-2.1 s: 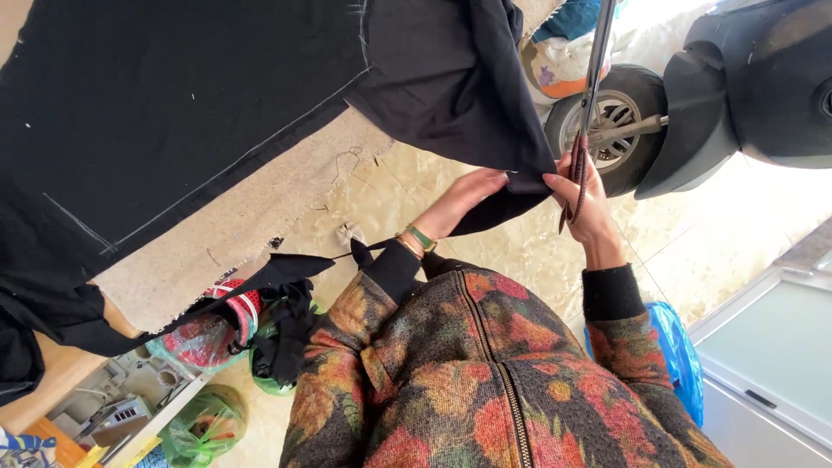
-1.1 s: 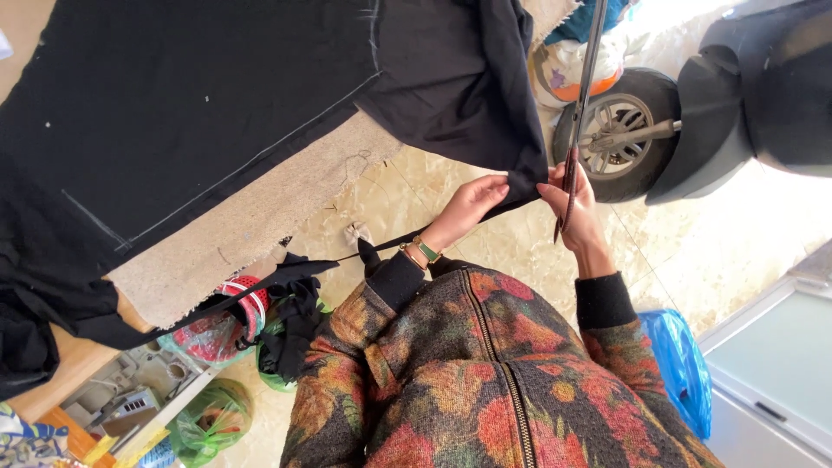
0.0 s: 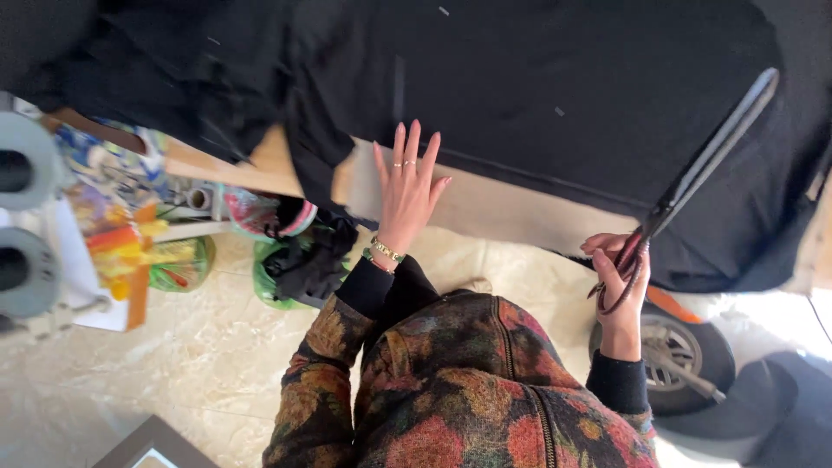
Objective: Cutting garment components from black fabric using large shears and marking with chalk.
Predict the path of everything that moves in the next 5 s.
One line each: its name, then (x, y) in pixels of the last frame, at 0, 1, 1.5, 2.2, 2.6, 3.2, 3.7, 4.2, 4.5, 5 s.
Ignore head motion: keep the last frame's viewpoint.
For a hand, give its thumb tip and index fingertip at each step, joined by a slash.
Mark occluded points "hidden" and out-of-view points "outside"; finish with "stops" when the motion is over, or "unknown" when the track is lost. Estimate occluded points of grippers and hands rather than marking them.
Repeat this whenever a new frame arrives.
large tailor's shears: (676, 198) (620, 149) (663, 220) (634, 327) (620, 311) (590, 286) (607, 231) (593, 217) (590, 239) (624, 285)
left hand: (449, 176)/(438, 135) (398, 110)/(385, 81) (502, 186)/(510, 155) (614, 207)/(627, 199) (626, 192)/(624, 189) (603, 215)/(630, 204) (630, 204)/(643, 201) (635, 202)/(649, 200) (633, 210)/(656, 200) (621, 219)/(663, 204)
right hand: (594, 251)/(607, 247) (526, 197)/(540, 194) (612, 243)/(613, 219) (648, 346)/(612, 312) (632, 330)/(591, 304) (603, 310)/(573, 276) (625, 237)/(581, 212) (611, 229)/(578, 200) (602, 250)/(573, 223) (651, 292)/(607, 269)

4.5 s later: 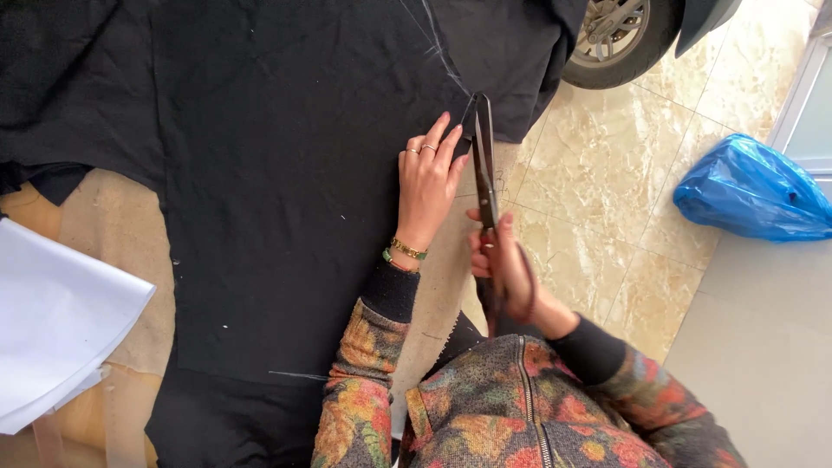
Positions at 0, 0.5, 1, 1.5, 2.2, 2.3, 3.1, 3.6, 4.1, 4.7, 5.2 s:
large tailor's shears: (489, 211) (547, 187) (554, 170) (544, 173) (526, 168) (526, 168) (503, 150) (496, 151) (497, 151) (490, 147) (483, 133)
left hand: (465, 154)/(460, 128) (470, 151)/(463, 110) (481, 140)/(467, 104) (474, 120)/(466, 103) (466, 109)/(465, 108) (466, 109)/(465, 109) (467, 103)/(464, 97) (451, 107)/(448, 101) (433, 104)/(432, 101) (451, 107)/(449, 103) (453, 105)/(453, 101)
right hand: (505, 213)/(465, 213) (565, 173)/(523, 186) (565, 163)/(540, 195) (556, 162)/(524, 192) (538, 166)/(510, 185) (537, 166)/(510, 186) (509, 149)/(491, 175) (510, 141)/(479, 168) (510, 141)/(481, 172) (497, 144)/(474, 164) (488, 127)/(463, 157)

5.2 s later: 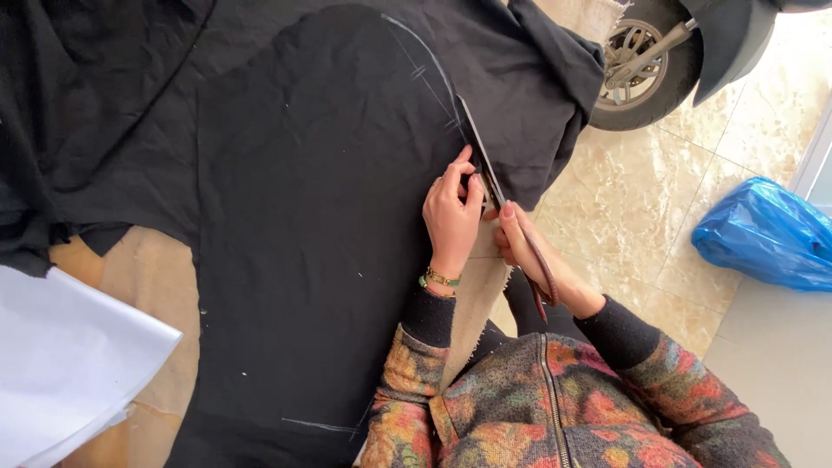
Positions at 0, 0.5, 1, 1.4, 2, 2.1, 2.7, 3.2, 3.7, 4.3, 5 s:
large tailor's shears: (501, 204) (497, 201) (489, 176) (487, 163) (492, 147) (495, 146) (513, 126) (503, 107) (491, 105) (488, 77) (496, 70)
left hand: (472, 177)/(472, 174) (473, 175)/(470, 174) (473, 176)/(471, 173) (469, 176)/(468, 173) (472, 175)/(470, 174) (471, 173)/(470, 172) (430, 42)/outside (404, 49)/(378, 6) (408, 49)/(383, 5) stops
right hand: (506, 202)/(480, 222) (502, 199)/(485, 227) (489, 171)/(478, 200) (490, 156)/(479, 191) (493, 142)/(491, 176) (496, 138)/(492, 172) (517, 131)/(511, 161) (506, 112)/(502, 144) (497, 106)/(493, 144) (491, 80)/(500, 115) (495, 72)/(520, 99)

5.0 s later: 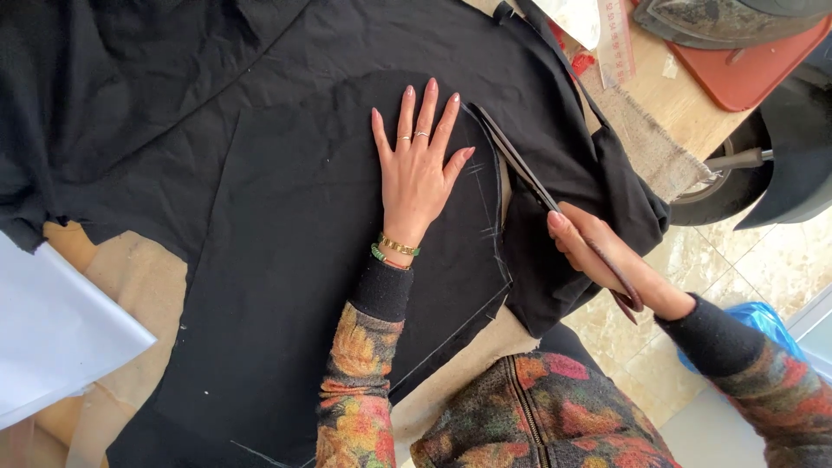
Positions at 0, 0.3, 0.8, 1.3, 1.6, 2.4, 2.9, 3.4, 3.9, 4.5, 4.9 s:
large tailor's shears: (553, 208) (553, 196) (547, 175) (564, 163) (550, 152) (545, 131) (557, 120) (543, 108) (539, 90) (520, 70) (516, 66)
left hand: (475, 147)/(457, 94) (475, 148)/(450, 93) (476, 148)/(450, 92) (422, 119)/(375, 80) (453, 125)/(419, 77) (455, 124)/(428, 76) (444, 115)/(406, 75) (443, 114)/(405, 72) (424, 112)/(377, 79) unknown
right hand: (551, 214)/(565, 244) (553, 209)/(558, 232) (551, 180)/(571, 209) (574, 166)/(558, 195) (554, 154)/(543, 184) (552, 129)/(553, 169) (560, 113)/(575, 156) (544, 103)/(570, 136) (547, 87)/(569, 115) (519, 57)/(540, 99) (529, 55)/(520, 105)

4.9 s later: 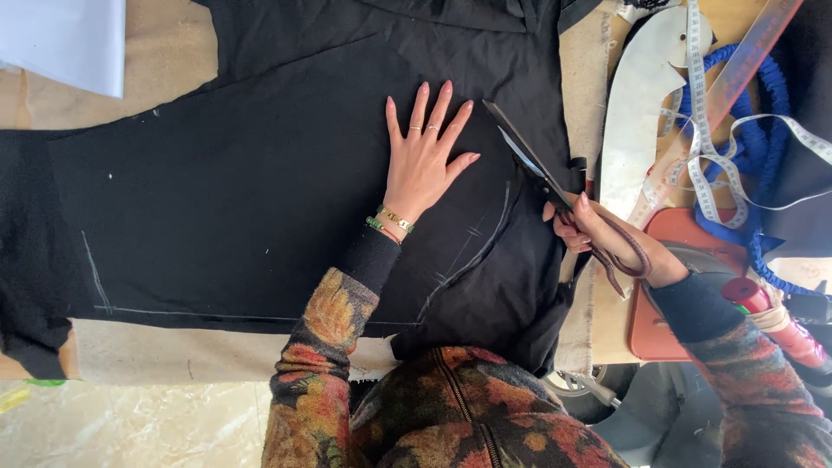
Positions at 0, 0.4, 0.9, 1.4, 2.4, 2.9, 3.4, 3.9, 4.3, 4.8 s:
large tailor's shears: (563, 195) (559, 192) (578, 188) (552, 157) (561, 147) (536, 128) (533, 126) (513, 123) (486, 118) (478, 123)
left hand: (480, 154)/(472, 100) (481, 153)/(474, 100) (468, 142)/(458, 89) (469, 141)/(456, 87) (441, 121)/(422, 69) (441, 121)/(418, 66) (421, 104)/(394, 50) (414, 92)/(388, 40) (414, 92)/(387, 39) (415, 91)/(381, 38)
right hand: (577, 198)/(541, 219) (563, 196)/(549, 220) (594, 195)/(556, 210) (568, 161)/(542, 186) (568, 155)/(559, 177) (545, 139)/(527, 157) (534, 141)/(532, 154) (515, 128)/(519, 155) (486, 129)/(489, 154) (480, 125)/(477, 159)

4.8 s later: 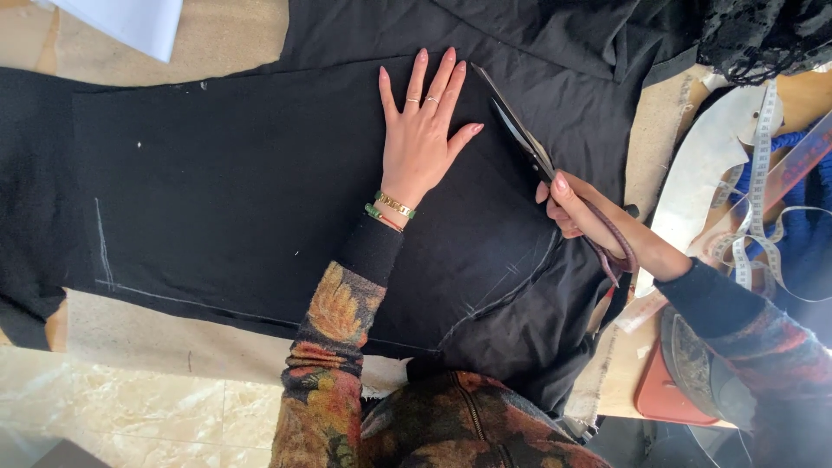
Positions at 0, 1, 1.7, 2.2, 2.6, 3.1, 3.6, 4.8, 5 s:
large tailor's shears: (550, 173) (528, 155) (529, 157) (567, 299) (526, 376) (526, 455) (528, 421) (529, 408) (524, 398)
chalk-marked black fabric: (315, 195) (315, 195) (315, 195) (315, 195) (315, 195) (346, 225) (437, 219) (430, 208) (429, 208)
left hand: (484, 122)/(463, 62) (485, 123)/(462, 61) (485, 122)/(463, 62) (482, 322)/(476, 270) (450, 397)/(455, 360) (408, 381)/(409, 369) (424, 358)/(416, 355) (428, 346)/(425, 345) (427, 344)/(425, 344)
right hand: (556, 178)/(538, 206) (527, 166)/(526, 197) (527, 160)/(532, 195) (574, 320)/(547, 318) (532, 393)/(518, 381) outside/(506, 440) (545, 453)/(510, 404) (537, 424)/(529, 423) (536, 417)/(515, 402)

